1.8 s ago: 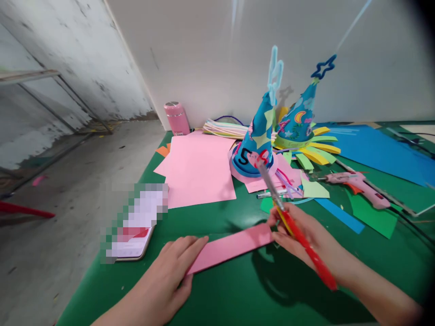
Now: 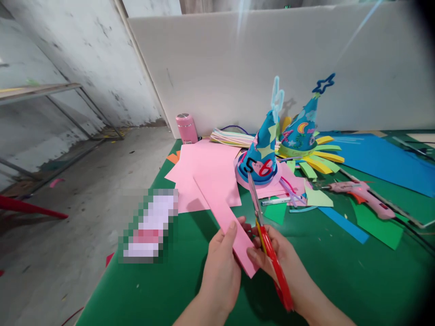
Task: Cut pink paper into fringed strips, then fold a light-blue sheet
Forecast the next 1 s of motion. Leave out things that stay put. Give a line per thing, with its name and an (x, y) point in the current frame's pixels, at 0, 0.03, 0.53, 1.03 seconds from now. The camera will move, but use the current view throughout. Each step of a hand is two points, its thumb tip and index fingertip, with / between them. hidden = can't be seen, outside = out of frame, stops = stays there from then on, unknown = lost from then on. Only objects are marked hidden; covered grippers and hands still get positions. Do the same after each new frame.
folded pink paper strip: (226, 222) (224, 222) (211, 209) (209, 204)
scissors with red and yellow handles: (262, 230) (263, 228) (280, 261) (280, 267)
left hand: (237, 222)/(243, 219) (235, 221)/(241, 217) (215, 205)/(219, 196) (209, 199)/(219, 192)
right hand: (245, 253)/(253, 236) (247, 251)/(254, 236) (279, 287)/(279, 253) (282, 296)/(285, 256)

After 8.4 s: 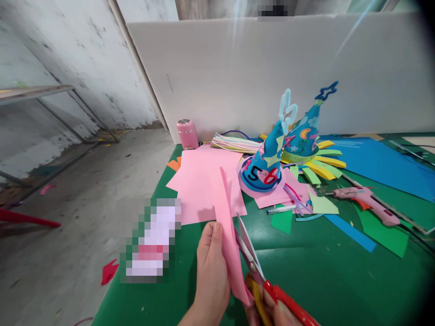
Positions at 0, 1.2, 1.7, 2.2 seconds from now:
folded pink paper strip: (229, 237) (226, 242) (228, 246) (229, 247)

